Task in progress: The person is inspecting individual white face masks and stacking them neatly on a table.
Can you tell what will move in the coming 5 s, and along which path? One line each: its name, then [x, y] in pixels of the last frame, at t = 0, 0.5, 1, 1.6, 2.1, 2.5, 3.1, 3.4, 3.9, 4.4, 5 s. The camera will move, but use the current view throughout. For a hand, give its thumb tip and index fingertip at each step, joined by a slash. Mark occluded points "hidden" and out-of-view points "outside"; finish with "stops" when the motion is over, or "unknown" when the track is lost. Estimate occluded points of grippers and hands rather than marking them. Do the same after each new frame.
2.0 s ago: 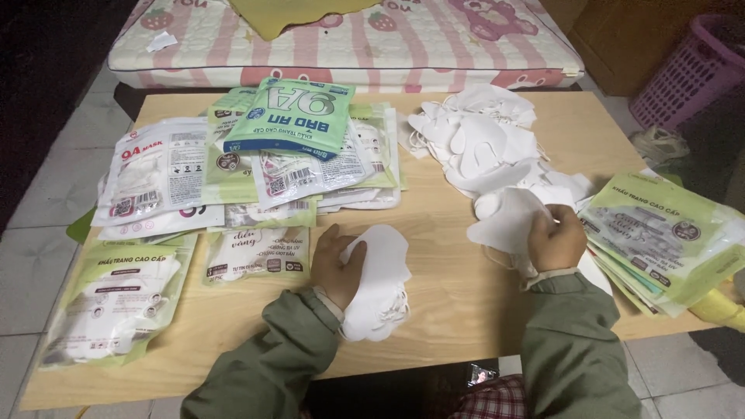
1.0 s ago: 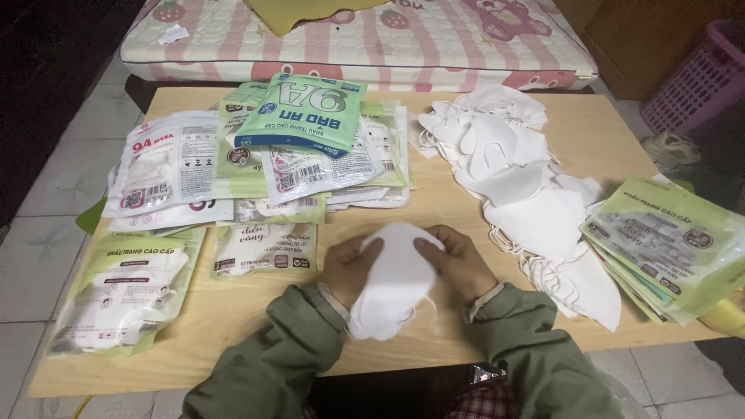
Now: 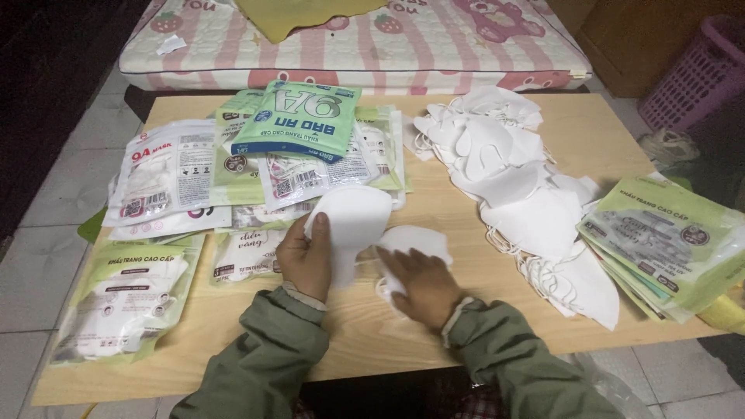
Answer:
white face mask: [350, 228] [363, 235] [366, 254] [366, 258] [356, 268] hidden hidden hidden hidden hidden hidden
white face mask: hidden [439, 258] [439, 258] [441, 257] [401, 258] [375, 265] [369, 264] [368, 263] hidden hidden hidden
white face mask: hidden hidden hidden hidden hidden [437, 260] [437, 260] [441, 246] [391, 263] [367, 267] [370, 269]
left hand: [320, 217]/[322, 213] [330, 220]/[334, 216] [338, 229]/[346, 231] [340, 231]/[347, 235] [358, 231]/[361, 234] [357, 237]/[355, 236] [351, 237]/[352, 235] [351, 235]/[351, 233] [365, 236]/[361, 236] [361, 240]/[342, 216] [357, 253]/[368, 244]
right hand: [394, 291]/[379, 248] [435, 255]/[428, 243] [457, 250]/[478, 222] [476, 235]/[474, 228] [440, 233]/[437, 229] [428, 230]/[423, 227] [457, 242]/[473, 222] [477, 222]/[477, 217] [425, 235]/[427, 230] [447, 237]/[454, 225] [451, 249]/[467, 230]

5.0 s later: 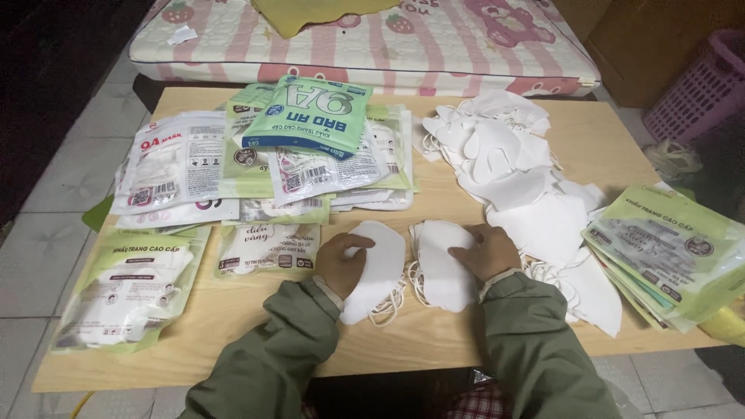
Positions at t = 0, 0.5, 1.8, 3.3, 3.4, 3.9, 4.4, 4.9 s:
white face mask: [445, 263] [445, 263] [404, 263] [387, 267] [387, 267] [382, 257] stops
left hand: [361, 251]/[372, 243] [359, 246]/[368, 239] [414, 276]/[396, 245] [381, 243]/[379, 250] [375, 245]/[376, 241] [365, 244]/[377, 236] stops
right hand: [455, 250]/[471, 232] [493, 239]/[495, 232] [410, 246]/[410, 227] [414, 244]/[416, 239] [419, 242]/[420, 232] [479, 250]/[484, 237] [471, 258]/[482, 247] [483, 250]/[483, 248]

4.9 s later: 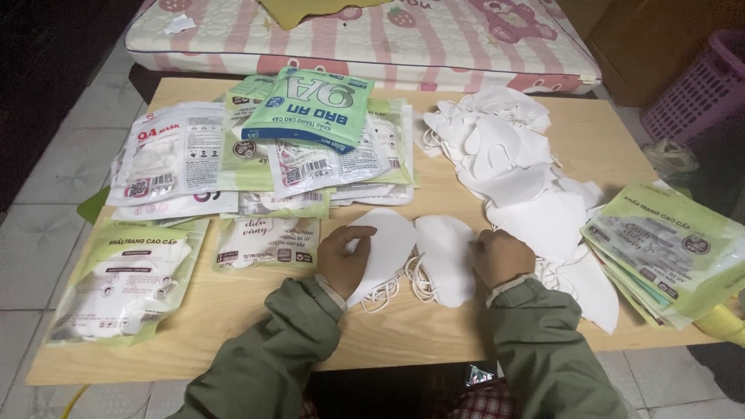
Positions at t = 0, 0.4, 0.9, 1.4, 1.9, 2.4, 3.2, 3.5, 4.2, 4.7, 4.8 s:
white face mask: [446, 257] [432, 264] [398, 264] [388, 261] [390, 266] [393, 268] hidden hidden hidden hidden hidden
white face mask: hidden hidden hidden [448, 258] [449, 258] [452, 267] [400, 287] [402, 267] [389, 263] [387, 267] hidden
white face mask: hidden hidden hidden hidden hidden hidden hidden hidden [451, 259] [423, 278] [416, 285]
left hand: [364, 239]/[375, 231] [371, 239]/[375, 231] [400, 251]/[398, 242] [366, 230]/[371, 238] [356, 230]/[365, 237] [368, 240]/[369, 240] [400, 258]/[393, 251] [378, 242]/[374, 239] [367, 235]/[365, 235] [377, 243]/[378, 226] [381, 244]/[385, 225]
right hand: [483, 246]/[483, 243] [457, 241]/[460, 251] [412, 243]/[409, 251] [461, 246]/[472, 234] [470, 253]/[479, 237] [469, 242]/[462, 235] [410, 248]/[399, 234] [458, 238]/[462, 221] [478, 242]/[488, 225] [420, 258]/[413, 250] [413, 256]/[406, 250]

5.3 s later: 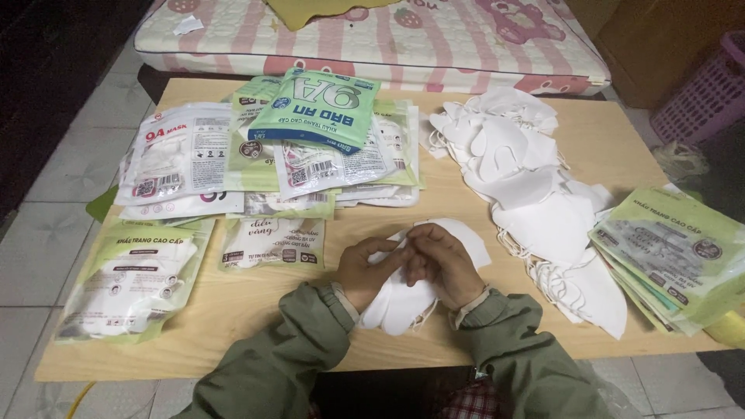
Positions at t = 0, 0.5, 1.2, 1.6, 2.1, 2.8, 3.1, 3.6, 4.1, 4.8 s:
white face mask: [403, 289] [396, 263] [392, 264] hidden hidden hidden hidden hidden hidden hidden
white face mask: hidden [456, 260] [461, 251] [407, 278] [400, 273] [401, 261] [397, 261] [391, 276] hidden hidden
white face mask: hidden hidden hidden hidden hidden [452, 259] [463, 236] [425, 250] [397, 264] [392, 259]
left hand: [407, 254]/[402, 252] [367, 231]/[367, 231] [371, 232]/[370, 231] [394, 247]/[397, 247] [390, 248]/[393, 244] [374, 236]/[378, 231] [371, 235]/[374, 230] [385, 243]/[389, 240] [385, 245]/[385, 240] [370, 241]/[376, 236]
right hand: [421, 238]/[410, 234] [487, 249]/[495, 241] [482, 235]/[489, 223] [417, 258]/[416, 236] [418, 259]/[414, 237] [455, 251]/[471, 236] [483, 232]/[492, 224] [422, 253]/[435, 208] [391, 277]/[406, 225] [459, 255]/[472, 235]

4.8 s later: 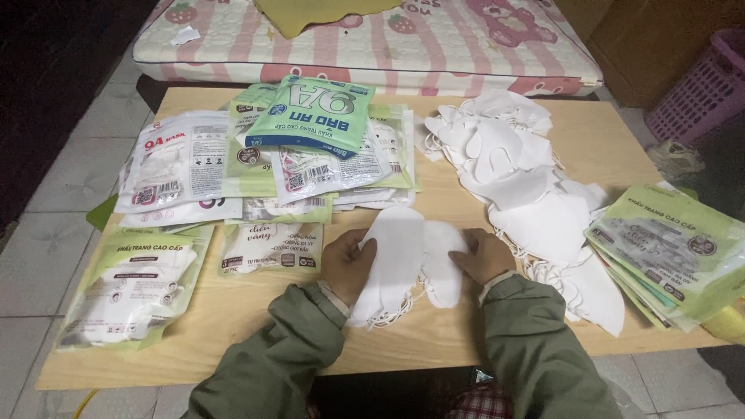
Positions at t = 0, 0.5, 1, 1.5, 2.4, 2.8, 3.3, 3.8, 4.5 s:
stack of white face masks: [443, 263] [443, 263] [443, 263] [443, 263] [443, 263] [443, 263] [443, 263] [443, 263] [459, 227]
white face mask: [445, 258] [459, 246] [408, 262] [392, 260] [385, 264] [381, 263] hidden hidden hidden
white face mask: hidden hidden hidden hidden [438, 257] [447, 243] [377, 273] [351, 230] [326, 251]
left hand: [367, 243]/[373, 238] [371, 244]/[373, 235] [390, 252]/[391, 242] [369, 242]/[371, 233] [364, 244]/[371, 235] [359, 249]/[369, 241] [364, 249]/[369, 254] [331, 223]/[321, 212] [300, 237]/[292, 221]
right hand: [456, 255]/[469, 235] [476, 235]/[502, 203] [407, 259]/[419, 219] [418, 245]/[419, 224] [445, 260]/[462, 241] [457, 238]/[475, 212] [375, 278]/[381, 236] [412, 246]/[414, 231] [424, 278]/[419, 262]

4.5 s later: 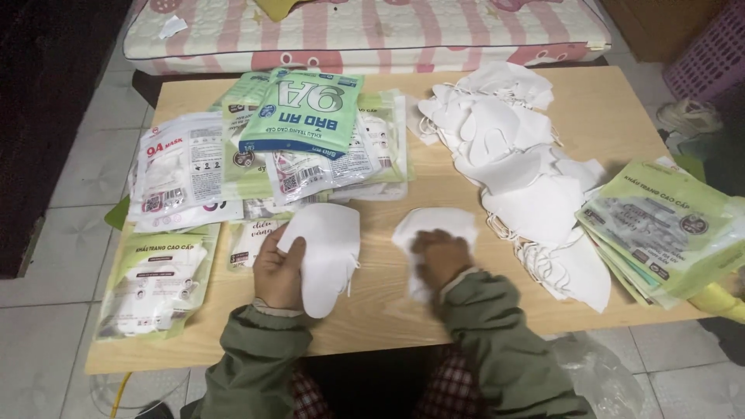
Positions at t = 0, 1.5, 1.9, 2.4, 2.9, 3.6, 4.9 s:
stack of white face masks: [433, 247] [453, 251] stops
white face mask: [324, 253] [376, 274] [376, 275] [365, 278] hidden hidden hidden
white face mask: hidden [451, 242] [450, 243] [405, 252] [377, 269] [385, 266] [375, 266]
left hand: [298, 242]/[290, 227] [353, 262]/[359, 255] [349, 266]/[354, 257] [347, 258]/[350, 269] [341, 256]/[350, 257] [343, 260]/[353, 259] [356, 253]/[361, 246]
right hand: [419, 268]/[415, 251] [460, 232]/[480, 209] [469, 223]/[476, 213] [433, 230]/[432, 231] [405, 246]/[409, 227] [418, 233]/[419, 229] [465, 236]/[479, 221]

